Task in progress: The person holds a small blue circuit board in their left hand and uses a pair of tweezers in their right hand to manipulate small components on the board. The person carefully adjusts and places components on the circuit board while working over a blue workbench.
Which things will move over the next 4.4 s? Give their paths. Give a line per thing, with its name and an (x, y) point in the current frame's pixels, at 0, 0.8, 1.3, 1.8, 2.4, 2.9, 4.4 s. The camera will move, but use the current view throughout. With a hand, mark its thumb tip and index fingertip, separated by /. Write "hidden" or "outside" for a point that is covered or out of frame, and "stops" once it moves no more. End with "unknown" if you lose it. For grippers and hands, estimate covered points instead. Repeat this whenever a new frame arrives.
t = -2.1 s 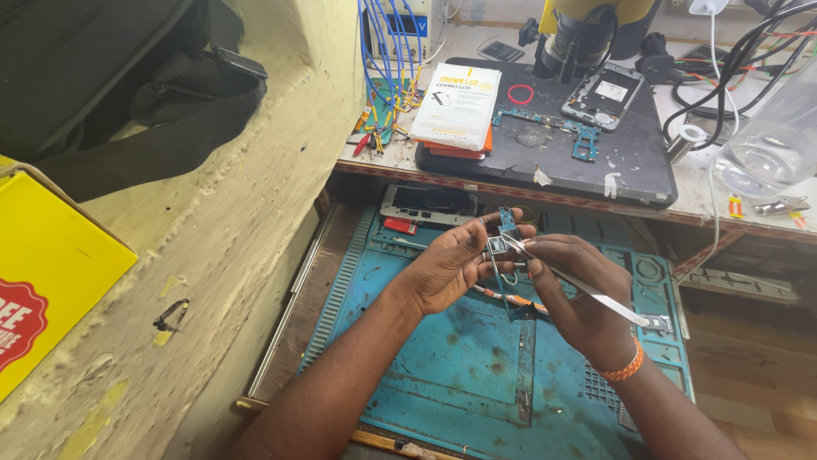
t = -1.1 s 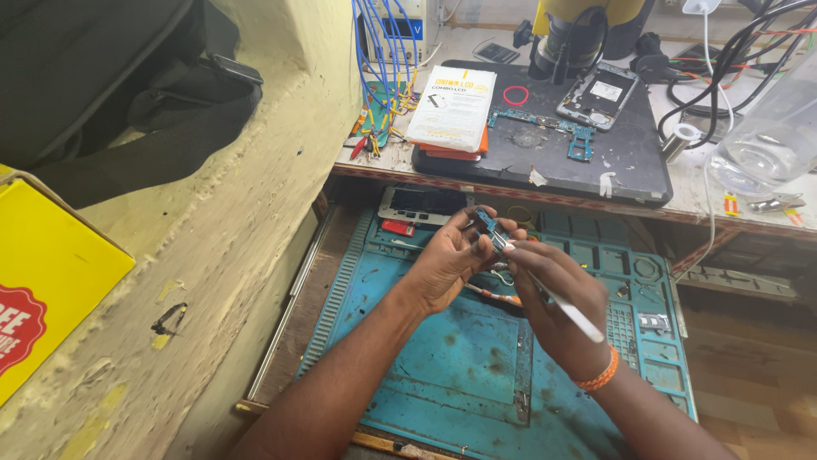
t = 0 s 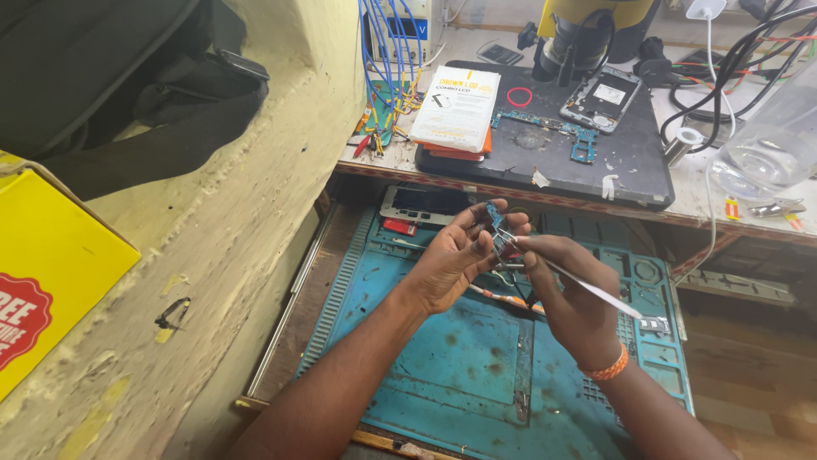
metal tweezers: (577, 281) (525, 310) (519, 308) (518, 308) (527, 304) (585, 282) (542, 301)
right hand: (526, 260)/(523, 238) (510, 287)/(496, 254) (505, 291)/(495, 255) (505, 293)/(494, 254) (507, 274)/(497, 253) (532, 260)/(532, 238) (518, 269)/(510, 250)

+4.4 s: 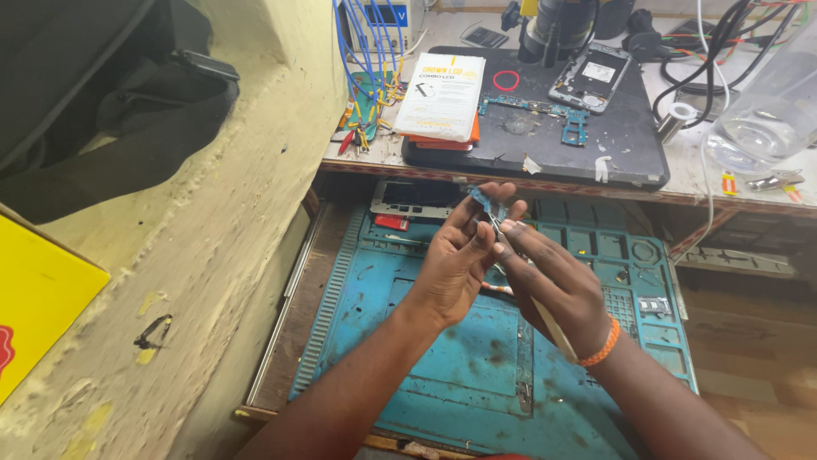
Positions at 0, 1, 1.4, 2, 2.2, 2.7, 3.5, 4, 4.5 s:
metal tweezers: (534, 294) (551, 276) (556, 260) (533, 281) (532, 282) (559, 268) (522, 285) (521, 286) (559, 260)
left hand: (485, 227)/(495, 189) (473, 212)/(485, 181) (475, 214)/(482, 186) (471, 212)/(486, 198) (464, 206)/(487, 198) (475, 210)/(493, 201) (468, 211)/(480, 214) stops
right hand: (508, 261)/(499, 243) (508, 253)/(513, 231) (511, 249)/(513, 228) (499, 256)/(493, 239) (501, 258)/(491, 243) (511, 246)/(510, 228) (505, 275)/(486, 249) (501, 274)/(485, 250) (511, 248)/(509, 227)

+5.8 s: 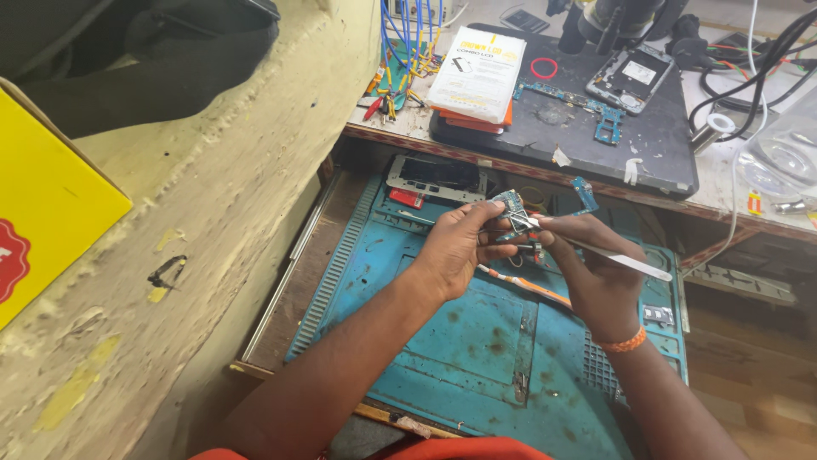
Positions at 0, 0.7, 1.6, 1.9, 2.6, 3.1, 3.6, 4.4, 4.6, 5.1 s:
small blue circuit board: (516, 215) (517, 217) (544, 238) (536, 225) (534, 215) (528, 214) (530, 213) (523, 217) stops
metal tweezers: (594, 249) (600, 229) (663, 250) (634, 275) (587, 276) (578, 276) (570, 279) (582, 270) (586, 271) (579, 279)
left hand: (495, 204)/(505, 209) (501, 210)/(518, 194) (530, 238)/(532, 224) (525, 225)/(521, 210) (518, 217)/(535, 200) (518, 216)/(535, 205) (519, 216)/(534, 204) (518, 226)/(526, 201) (519, 221)/(528, 201) (524, 224)/(535, 205)
right hand: (543, 238)/(543, 219) (570, 221)/(560, 215) (614, 225)/(608, 217) (583, 240)/(585, 227) (545, 245)/(543, 228) (540, 244)/(541, 224) (535, 247)/(539, 224) (538, 237)/(545, 226) stops

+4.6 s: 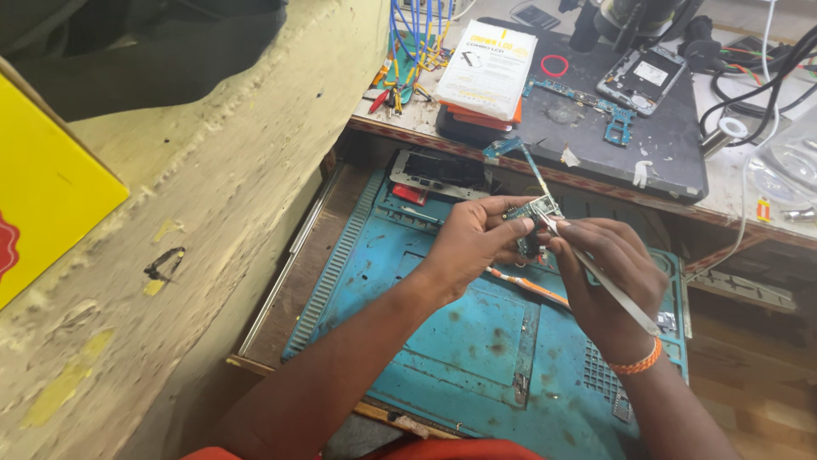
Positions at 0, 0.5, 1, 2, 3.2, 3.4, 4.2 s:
metal tweezers: (599, 275) (591, 282) (609, 270) (611, 270) (622, 263) (625, 250) (633, 238)
left hand: (530, 221)/(539, 200) (536, 224)/(546, 205) (536, 226)/(547, 207) (534, 224)/(542, 210) (518, 200)/(549, 192) (525, 213)/(544, 191) (521, 202)/(541, 193)
right hand: (553, 238)/(562, 223) (552, 240)/(559, 227) (561, 233)/(569, 217) (560, 233)/(568, 220) (573, 238)/(582, 215) (582, 234)/(583, 215) (603, 225)/(591, 209)

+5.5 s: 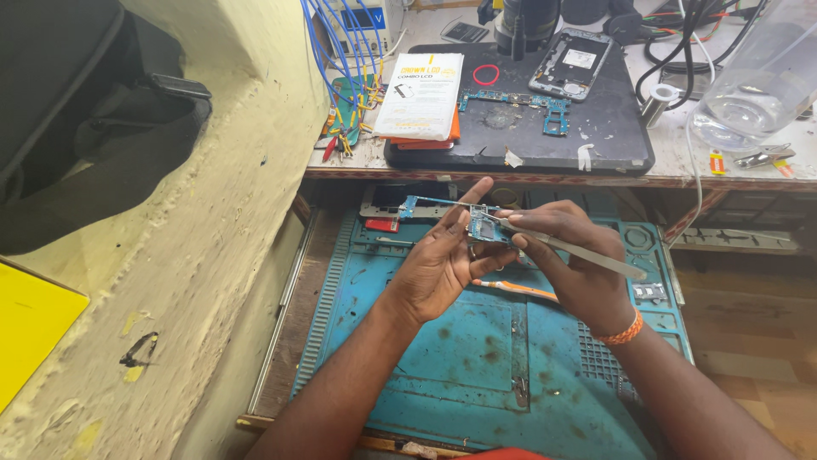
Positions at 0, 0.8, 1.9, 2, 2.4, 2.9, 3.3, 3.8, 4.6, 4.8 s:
metal tweezers: (567, 247) (557, 259) (566, 271) (560, 278) (544, 292) (561, 285) (575, 273) (551, 289) (576, 262) (572, 248)
left hand: (463, 212)/(488, 182) (473, 219)/(494, 185) (486, 240)/(501, 190) (481, 238)/(497, 185) (489, 245)/(491, 181) (499, 247)/(497, 183) (503, 250)/(500, 187) (501, 250)/(495, 180) (510, 256)/(507, 189) (511, 255)/(509, 191)
right hand: (515, 242)/(512, 219) (506, 253)/(507, 221) (510, 258)/(513, 231) (506, 264)/(509, 233) (491, 271)/(499, 238) (501, 267)/(511, 237) (514, 256)/(519, 231) (496, 270)/(506, 239) (522, 244)/(524, 228) (529, 240)/(530, 226)

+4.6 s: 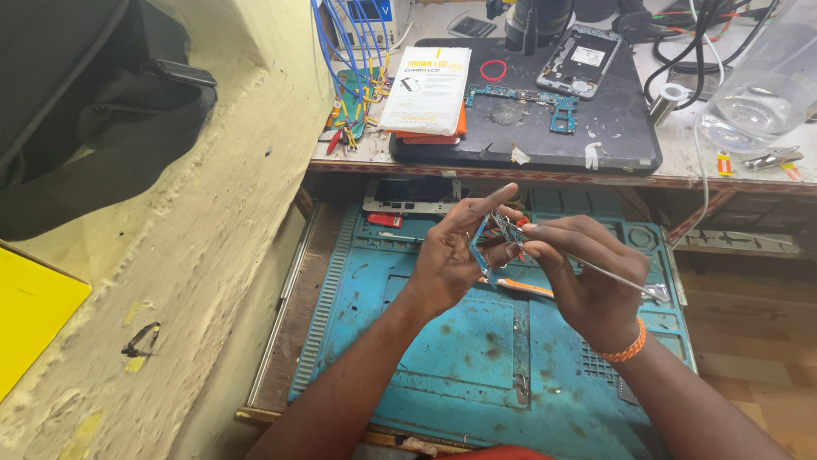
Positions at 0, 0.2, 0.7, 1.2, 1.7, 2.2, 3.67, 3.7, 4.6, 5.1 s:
metal tweezers: (583, 262) (579, 249) (543, 281) (567, 270) (568, 274) (578, 260) (581, 250) (581, 250) (560, 282) (561, 251)
left hand: (516, 255)/(514, 188) (517, 254)/(516, 190) (506, 241)/(495, 179) (515, 249)/(509, 191) (509, 244)/(504, 186) (518, 249)/(513, 194) (519, 249)/(512, 195) (519, 249)/(512, 195) (520, 255)/(511, 195) (522, 253)/(504, 187)
right hand: (529, 243)/(531, 227) (536, 239)/(537, 226) (493, 267)/(505, 233) (515, 249)/(518, 229) (510, 251)/(516, 230) (526, 242)/(527, 230) (532, 237)/(530, 225) (533, 236)/(530, 224) (510, 251)/(517, 234) (526, 237)/(531, 225)

